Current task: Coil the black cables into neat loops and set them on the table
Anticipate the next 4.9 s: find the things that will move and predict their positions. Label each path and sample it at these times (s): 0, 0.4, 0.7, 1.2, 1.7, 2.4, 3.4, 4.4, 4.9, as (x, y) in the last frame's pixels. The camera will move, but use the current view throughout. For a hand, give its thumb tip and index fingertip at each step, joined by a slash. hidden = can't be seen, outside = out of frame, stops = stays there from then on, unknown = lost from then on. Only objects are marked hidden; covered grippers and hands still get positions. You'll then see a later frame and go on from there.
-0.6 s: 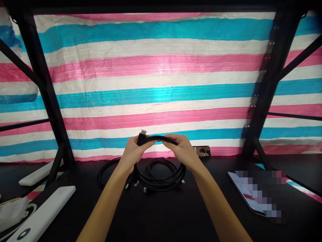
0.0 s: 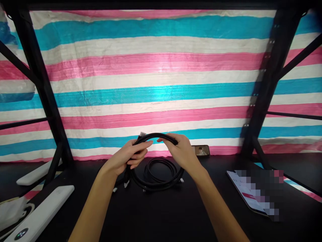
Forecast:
black HDMI cable: (156, 161) (159, 164) (161, 165) (161, 168) (162, 145) (169, 136) (157, 148) (160, 165) (158, 170)
left hand: (153, 142)/(137, 155) (151, 134)/(144, 151) (154, 134)/(147, 153) (153, 134)/(155, 151) (153, 134)/(149, 146) (144, 126)/(143, 144) (143, 132)/(130, 144) (157, 165)/(153, 173) (145, 157)/(139, 166)
right hand: (165, 140)/(156, 141) (157, 142)/(153, 142) (156, 142)/(152, 142) (150, 150)/(147, 142) (175, 124)/(175, 128) (182, 121)/(178, 129) (164, 132)/(161, 132) (170, 166)/(173, 170) (174, 168)/(173, 166)

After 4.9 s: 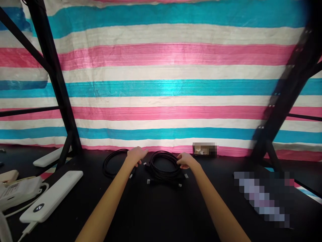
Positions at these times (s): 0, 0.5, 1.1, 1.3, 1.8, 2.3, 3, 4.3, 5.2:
black HDMI cable: (119, 164) (116, 167) (154, 149) (152, 158) hidden hidden (147, 133) (178, 121) (176, 133)
left hand: (150, 151)/(144, 159) (145, 152)/(143, 150) (188, 156)/(180, 139) (188, 164)/(188, 155) (149, 118)/(169, 129) (160, 125)/(179, 135) (109, 113)/(100, 117) (157, 128)/(156, 130) (96, 111)/(101, 118)
right hand: (178, 164)/(177, 162) (175, 150)/(176, 149) (165, 131)/(165, 126) (167, 133)/(166, 132) (158, 136)/(156, 135) (165, 129)/(164, 131) (241, 111)/(226, 111) (181, 122)/(174, 123) (227, 113)/(217, 115)

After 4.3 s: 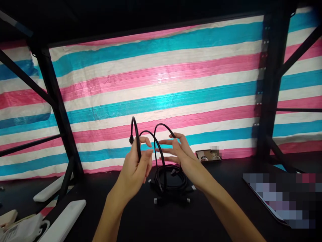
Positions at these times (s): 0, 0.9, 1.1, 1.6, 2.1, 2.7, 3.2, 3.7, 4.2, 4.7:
black HDMI cable: (156, 149) (164, 150) (160, 159) (173, 152) (177, 151) (177, 161) (167, 172) (175, 160) (161, 167) (170, 168)
left hand: (151, 146)/(152, 147) (95, 137)/(101, 143) (86, 144)/(90, 144) (117, 137)/(130, 142) (125, 134)/(134, 134) (145, 144)/(132, 164) (148, 142)/(140, 160) (163, 154)/(150, 137) (153, 144)/(152, 150) (162, 149)/(158, 158)
right hand: (172, 137)/(168, 137) (214, 121)/(207, 123) (211, 123)/(210, 126) (231, 117)/(225, 121) (229, 116)/(224, 118) (206, 125)/(197, 125) (177, 141)/(164, 143) (177, 145)/(173, 138) (168, 146)/(167, 131) (173, 136)/(168, 151)

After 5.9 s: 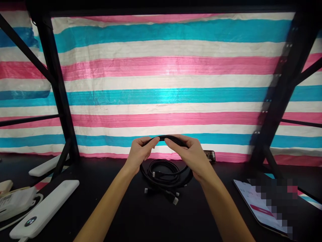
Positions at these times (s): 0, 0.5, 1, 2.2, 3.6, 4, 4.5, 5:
black HDMI cable: (166, 163) hidden hidden hidden (168, 156) (179, 166) (160, 147) (167, 142)
left hand: (160, 137)/(151, 150) (155, 136)/(147, 137) (154, 136)/(144, 150) (142, 127)/(142, 145) (144, 132)/(147, 147) (164, 141)/(155, 158) (141, 130)/(125, 141) (142, 138)/(135, 147)
right hand: (164, 140)/(163, 139) (212, 122)/(215, 146) (191, 124)/(187, 123) (178, 131)/(175, 132) (166, 141)/(164, 136) (158, 149)/(158, 145) (165, 136)/(162, 145) (171, 134)/(174, 142)

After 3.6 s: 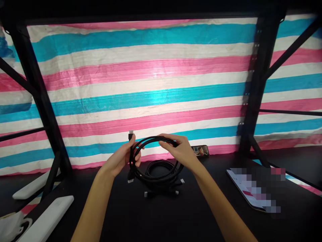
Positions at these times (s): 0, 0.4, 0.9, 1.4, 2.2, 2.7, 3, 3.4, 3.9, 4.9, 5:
black HDMI cable: (156, 159) (169, 167) (151, 150) (157, 144) (164, 144) (165, 160) (159, 163) (158, 168) (167, 172) (158, 169) (158, 169)
left hand: (137, 136)/(141, 150) (157, 143)/(150, 160) (134, 135)/(119, 148) (136, 142)/(130, 153) (156, 149)/(158, 165) (165, 168)/(167, 173) (166, 171)/(163, 175) (167, 170)/(170, 172) (146, 149)/(147, 148) (149, 172)/(143, 167) (149, 172)/(145, 169)
right hand: (159, 142)/(157, 137) (153, 151)/(152, 147) (158, 137)/(156, 147) (163, 135)/(167, 142) (172, 137)/(179, 146) (173, 153)/(172, 157) (168, 160)/(167, 160) (167, 163)/(165, 159) (173, 150)/(170, 148) (170, 164)/(171, 167) (168, 167)/(170, 167)

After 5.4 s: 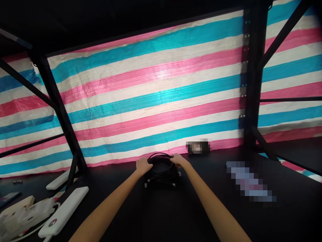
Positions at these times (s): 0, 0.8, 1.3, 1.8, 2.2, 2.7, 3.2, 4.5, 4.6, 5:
left hand: (151, 165)/(150, 164) (147, 158)/(149, 156) (152, 167)/(148, 166) (149, 168)/(146, 164) (140, 169)/(137, 167) (140, 171)/(138, 169) (140, 172)/(138, 174) (139, 170)/(138, 177) (138, 170)/(137, 177) (165, 170)/(162, 167)
right hand: (168, 160)/(170, 161) (167, 153)/(166, 153) (172, 167)/(176, 170) (166, 164)/(168, 163) (177, 160)/(180, 163) (174, 164)/(181, 168) (174, 164)/(182, 170) (174, 163)/(181, 169) (175, 163)/(180, 169) (175, 163)/(179, 167)

